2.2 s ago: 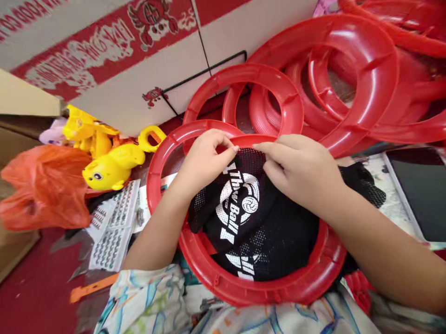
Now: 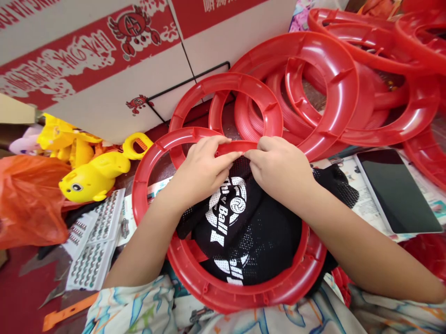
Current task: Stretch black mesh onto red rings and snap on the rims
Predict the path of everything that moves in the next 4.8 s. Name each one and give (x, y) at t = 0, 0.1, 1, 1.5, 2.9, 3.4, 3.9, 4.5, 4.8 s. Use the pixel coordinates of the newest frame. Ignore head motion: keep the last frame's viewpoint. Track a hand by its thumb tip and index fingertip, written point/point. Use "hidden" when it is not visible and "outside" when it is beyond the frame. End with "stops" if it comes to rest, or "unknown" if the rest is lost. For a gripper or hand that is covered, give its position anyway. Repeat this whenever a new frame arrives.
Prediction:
red plastic ring: (247, 225) (247, 226) (246, 223) (240, 220) stops
black Throw Ball mesh: (227, 206) (226, 207) (226, 206) (220, 202) stops
left hand: (227, 162)/(240, 153) (227, 163)/(239, 153) (224, 166)/(248, 157) (216, 155)/(226, 135) (232, 149)/(229, 154) (230, 149)/(228, 153) (228, 150)/(226, 154) (236, 168)/(250, 160) (235, 165)/(251, 157)
right hand: (253, 156)/(250, 160) (257, 153)/(247, 146) (263, 149)/(254, 139) (255, 171)/(269, 182) (250, 162)/(242, 156) (247, 161)/(241, 159) (249, 164)/(240, 159) (266, 155)/(253, 153) (266, 155)/(254, 156)

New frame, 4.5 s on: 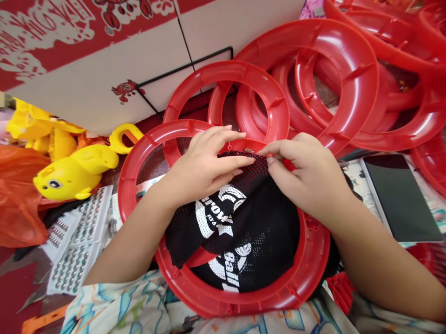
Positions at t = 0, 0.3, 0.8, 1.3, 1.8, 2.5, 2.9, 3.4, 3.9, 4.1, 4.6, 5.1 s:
red plastic ring: (243, 227) (242, 227) (243, 225) (242, 228) (245, 240) (246, 248) (249, 247) (246, 240) (241, 239) (242, 242) (238, 245) (234, 245)
black Throw Ball mesh: (217, 208) (217, 208) (217, 208) (213, 212) (211, 226) (224, 234) (225, 237) (223, 235) stops
left hand: (237, 169)/(253, 161) (236, 166)/(254, 158) (233, 163)/(249, 155) (218, 154)/(224, 135) (204, 166)/(201, 144) (210, 165)/(210, 150) (231, 165)/(232, 165) (225, 164)/(225, 170) (222, 165)/(221, 169) (222, 167)/(220, 168) (221, 163)/(219, 168) (222, 157)/(217, 163)
right hand: (272, 156)/(257, 153) (271, 157)/(258, 157) (270, 166)/(264, 160) (245, 202)/(262, 197) (245, 202)/(249, 190) (246, 191)/(243, 154) (274, 177)/(241, 159) (247, 186)/(245, 180) (231, 187)/(234, 165) (230, 177)/(231, 164) (232, 175)/(234, 177) (241, 167)/(236, 171)

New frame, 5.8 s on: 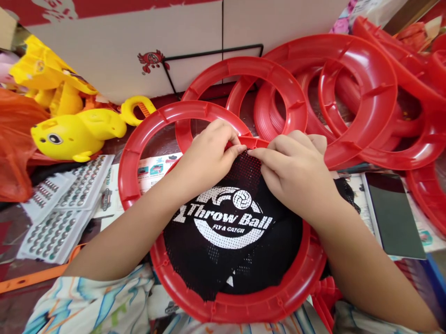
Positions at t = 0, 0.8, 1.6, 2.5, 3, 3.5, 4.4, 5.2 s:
red plastic ring: (239, 230) (243, 229) (243, 230) (242, 230) (251, 243) (253, 235) (249, 228) (250, 233)
black Throw Ball mesh: (227, 219) (227, 220) (230, 222) (223, 217) (233, 234) (237, 231) (238, 226) (240, 227)
left hand: (240, 144)/(237, 149) (236, 141)/(243, 144) (251, 160)/(262, 160) (219, 152)/(223, 138) (210, 164)/(209, 144) (245, 156)/(243, 156) (238, 146)/(234, 153) (237, 149)/(234, 156)
right hand: (261, 155)/(250, 155) (271, 154)/(262, 142) (272, 152)/(264, 141) (263, 194)/(274, 200) (274, 190)/(268, 166) (278, 171)/(259, 145) (276, 164)/(255, 137) (287, 157)/(277, 121)

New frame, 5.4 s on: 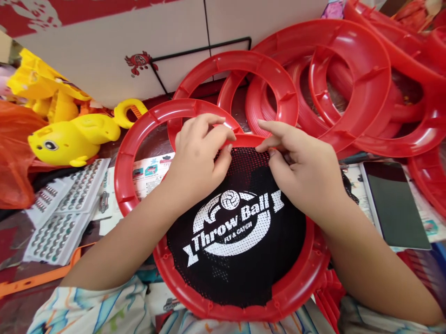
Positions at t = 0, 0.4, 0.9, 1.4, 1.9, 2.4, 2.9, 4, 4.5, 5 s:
red plastic ring: (242, 227) (242, 227) (244, 228) (241, 230) (240, 238) (242, 234) (243, 229) (243, 229) (241, 229) (233, 226)
black Throw Ball mesh: (232, 224) (232, 223) (232, 225) (225, 220) (224, 232) (228, 227) (227, 226) (229, 227) (228, 227) (219, 221)
left hand: (226, 144)/(235, 142) (233, 154)/(250, 151) (234, 158)/(250, 151) (226, 147)/(232, 128) (205, 159)/(208, 139) (243, 155)/(244, 155) (238, 145)/(232, 151) (234, 156)/(253, 155) (237, 158)/(255, 157) (219, 147)/(232, 127)
right hand: (275, 149)/(256, 119) (276, 151)/(255, 124) (277, 154)/(257, 125) (271, 185)/(270, 162) (260, 169)/(263, 179) (260, 162)/(259, 161) (267, 161)/(245, 154) (274, 148)/(264, 131) (272, 153)/(258, 137) (262, 186)/(283, 202)

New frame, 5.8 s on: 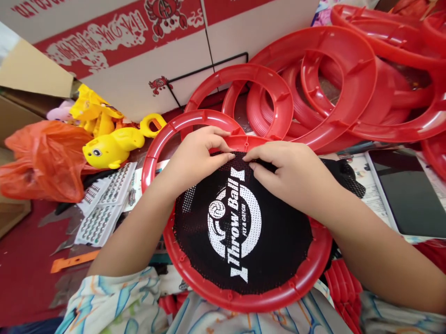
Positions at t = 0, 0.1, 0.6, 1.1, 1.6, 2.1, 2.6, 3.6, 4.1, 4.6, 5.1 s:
red plastic ring: (247, 224) (247, 224) (244, 222) (244, 223) (242, 224) (242, 226) (242, 227) (235, 225) (246, 233) (249, 230) (248, 228)
black Throw Ball mesh: (237, 221) (238, 222) (237, 221) (238, 223) (238, 222) (239, 222) (240, 222) (231, 223) (242, 233) (245, 230) (245, 228)
left hand: (233, 153)/(232, 156) (231, 151)/(230, 155) (228, 144)/(223, 153) (229, 147)/(224, 156) (229, 151)/(240, 148) (234, 157)/(250, 151) (230, 157)/(247, 150) (222, 153)/(227, 137) (227, 165)/(230, 153) (229, 152)/(226, 160) (228, 148)/(226, 154)
right hand: (258, 162)/(243, 161) (256, 161)/(242, 163) (254, 156)/(249, 161) (262, 151)/(247, 149) (265, 150)/(249, 149) (265, 151)/(254, 154) (263, 144)/(249, 137) (267, 181)/(289, 191) (262, 173)/(265, 176) (256, 165)/(244, 166) (254, 161)/(242, 160)

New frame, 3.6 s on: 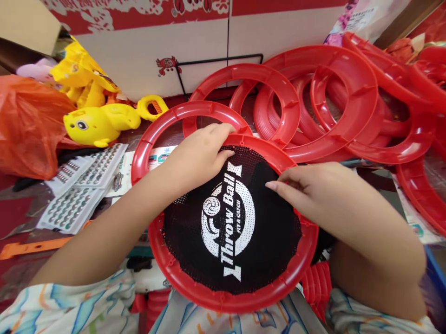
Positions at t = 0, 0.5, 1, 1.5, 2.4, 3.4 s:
red plastic ring: (233, 223) (244, 231) (248, 228) (247, 226) (245, 229) (230, 228)
black Throw Ball mesh: (229, 220) (241, 231) (244, 228) (243, 226) (244, 226) (231, 228)
left hand: (227, 148)/(235, 133) (234, 162)/(237, 150) (237, 149)/(233, 156) (235, 145)/(233, 150) (241, 157)/(255, 153) (211, 160)/(226, 134)
right hand: (269, 183)/(289, 195) (266, 174)/(268, 178) (263, 166)/(248, 165) (260, 161)/(246, 159) (270, 150)/(261, 131) (267, 182)/(278, 191)

